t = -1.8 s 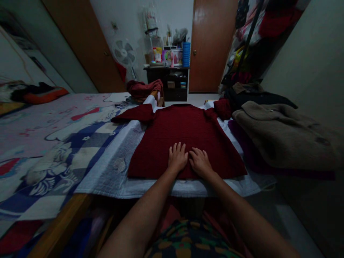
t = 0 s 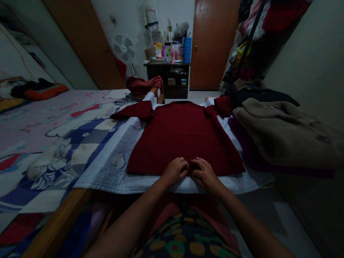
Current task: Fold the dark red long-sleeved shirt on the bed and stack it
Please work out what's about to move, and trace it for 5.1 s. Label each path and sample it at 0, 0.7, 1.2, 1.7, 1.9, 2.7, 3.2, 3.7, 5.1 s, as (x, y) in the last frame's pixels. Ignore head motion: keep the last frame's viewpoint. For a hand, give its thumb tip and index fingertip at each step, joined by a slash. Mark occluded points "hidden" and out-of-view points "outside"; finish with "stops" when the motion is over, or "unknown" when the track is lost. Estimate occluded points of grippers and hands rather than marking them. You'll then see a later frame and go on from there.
left hand: (186, 171)/(188, 171) (191, 176)/(195, 177) (206, 176)/(206, 175) (210, 183)/(208, 182) (209, 180)/(208, 180) (223, 183)/(220, 183) (216, 183)/(217, 180) (195, 177)/(197, 176) (197, 179)/(197, 180)
right hand: (194, 176)/(192, 177) (211, 172)/(209, 171) (215, 161)/(210, 160) (211, 160)/(207, 151) (211, 158)/(207, 151) (213, 155)/(208, 152) (209, 157)/(207, 148) (207, 156)/(206, 147) (192, 156)/(190, 147)

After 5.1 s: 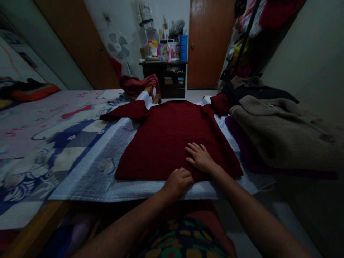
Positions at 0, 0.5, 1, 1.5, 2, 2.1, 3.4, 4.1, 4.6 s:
left hand: (192, 183)/(192, 184) (182, 163)/(185, 159) (183, 169)/(183, 154) (177, 162)/(176, 149) (159, 150)/(156, 142) (164, 148)/(163, 140) (172, 140)/(170, 133) (170, 125)/(168, 120) (176, 124)/(172, 120)
right hand: (187, 159)/(185, 149) (186, 156)/(185, 148) (192, 162)/(191, 151) (188, 159)/(186, 150) (187, 157)/(185, 150) (184, 154)/(183, 148) (180, 137)/(182, 131) stops

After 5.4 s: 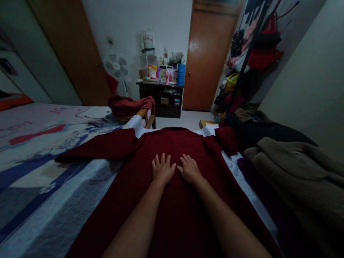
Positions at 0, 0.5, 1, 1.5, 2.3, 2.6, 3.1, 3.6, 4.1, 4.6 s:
right hand: (179, 165)/(182, 156) (189, 159)/(194, 152) (179, 151)/(180, 145) (185, 142)/(188, 139) (187, 137)/(188, 134) (185, 137)/(189, 134) (179, 142)/(180, 137) (176, 149)/(178, 143) (174, 158)/(176, 150) (174, 158)/(176, 150)

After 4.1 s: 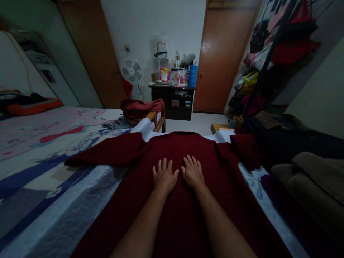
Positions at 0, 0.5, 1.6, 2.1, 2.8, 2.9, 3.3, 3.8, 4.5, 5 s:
left hand: (177, 171)/(172, 161) (177, 168)/(170, 159) (176, 144)/(171, 139) (171, 141)/(170, 137) (186, 146)/(180, 140) (186, 145)/(181, 139) (183, 143)/(181, 138) (189, 146)/(184, 141) (187, 145)/(186, 141) (191, 150)/(190, 143)

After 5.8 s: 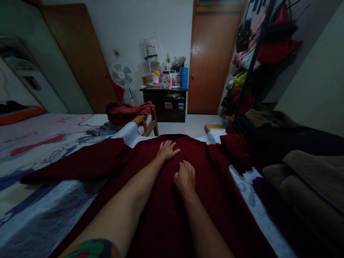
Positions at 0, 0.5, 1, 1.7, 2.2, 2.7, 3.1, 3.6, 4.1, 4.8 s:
left hand: (179, 149)/(175, 143) (165, 146)/(163, 144) (170, 146)/(165, 143) (171, 146)/(169, 145) (172, 144)/(169, 142) (177, 150)/(180, 150) (186, 155)/(187, 148) (189, 150)/(189, 144) (166, 155)/(164, 148) (155, 159)/(154, 153)
right hand: (180, 173)/(180, 163) (180, 172)/(180, 163) (179, 172)/(179, 163) (179, 172)/(179, 163) (184, 168)/(182, 162) stops

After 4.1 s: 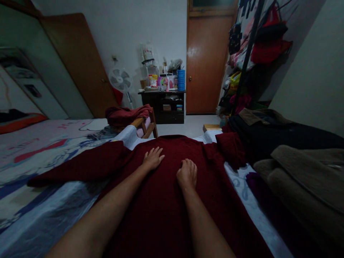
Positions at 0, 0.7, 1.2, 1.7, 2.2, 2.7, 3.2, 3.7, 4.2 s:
left hand: (164, 155)/(162, 149) (154, 159)/(153, 154) (147, 164)/(146, 157) (157, 172)/(157, 165) (159, 176)/(156, 167) (159, 177)/(151, 167) (159, 177)/(155, 167) (159, 177)/(159, 168) (159, 177)/(159, 168)
right hand: (184, 168)/(182, 162) (183, 169)/(181, 162) (183, 169)/(182, 162) (182, 169)/(182, 162) (166, 174)/(167, 163) (176, 170)/(181, 161) (167, 176)/(169, 165) (181, 170)/(186, 161) (184, 167)/(193, 160)

